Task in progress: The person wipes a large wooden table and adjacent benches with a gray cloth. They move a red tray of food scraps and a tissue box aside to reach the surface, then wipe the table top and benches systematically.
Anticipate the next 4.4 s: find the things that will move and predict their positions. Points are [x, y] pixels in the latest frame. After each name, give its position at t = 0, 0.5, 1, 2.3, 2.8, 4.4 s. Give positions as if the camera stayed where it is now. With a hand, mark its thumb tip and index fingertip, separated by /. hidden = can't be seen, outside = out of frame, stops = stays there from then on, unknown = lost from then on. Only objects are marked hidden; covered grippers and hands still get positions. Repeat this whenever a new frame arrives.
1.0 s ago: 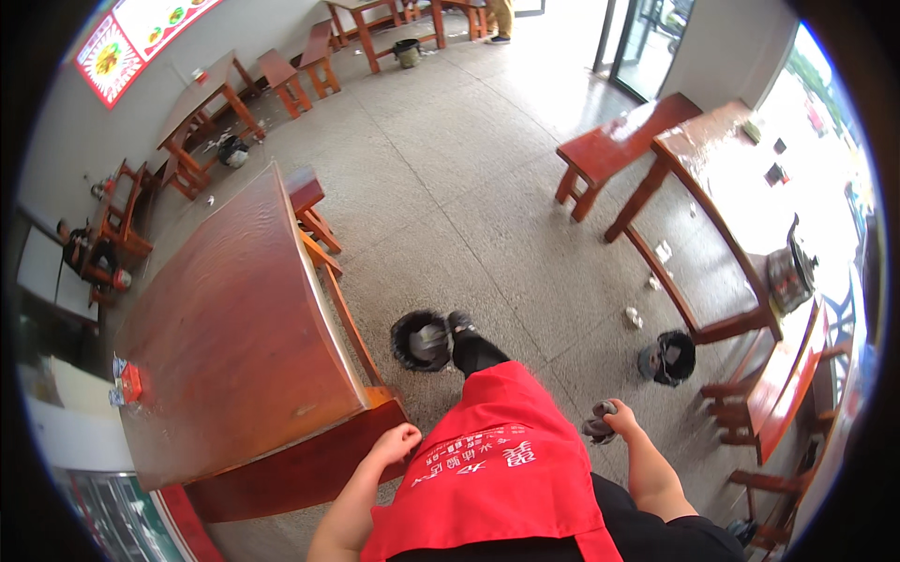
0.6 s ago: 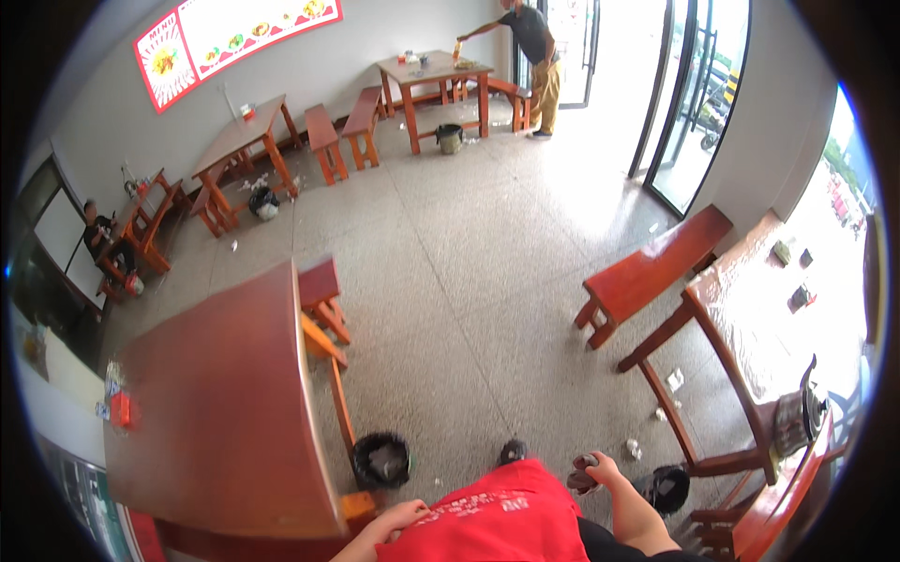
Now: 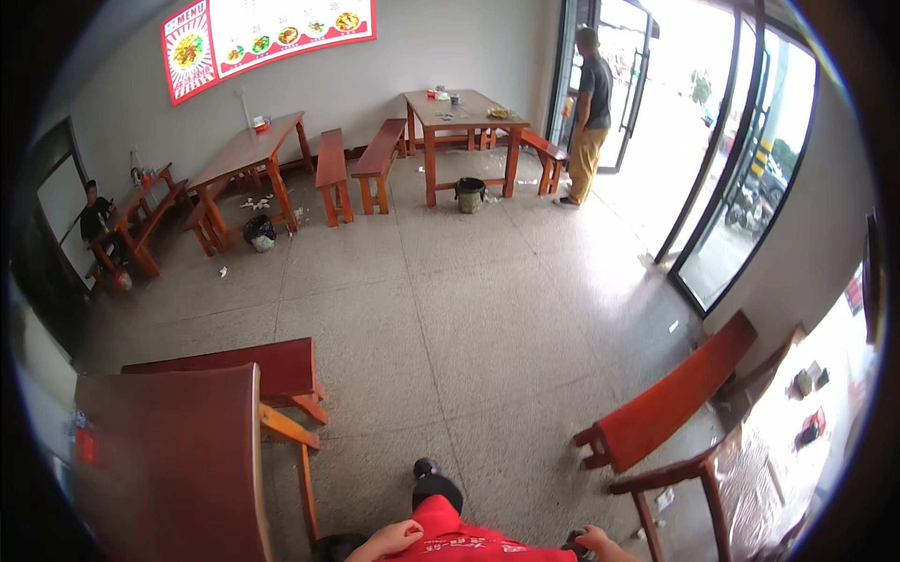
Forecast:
gray cloth: [575, 542] [573, 397] [553, 273] [512, 154] [538, 187] [526, 168]
blue banknote: [447, 118] [447, 118] [447, 118] [447, 118] [452, 122] [470, 121]
left hand: [423, 535]/[421, 531] [441, 363]/[440, 363] [412, 296]/[411, 301] [447, 150]/[447, 151] [450, 132]/[446, 129] [466, 128]/[465, 129]
right hand: [573, 540]/[581, 529] [556, 433]/[555, 433] [547, 270]/[550, 271] [518, 153]/[520, 152] [535, 184]/[543, 189] [527, 164]/[529, 168]

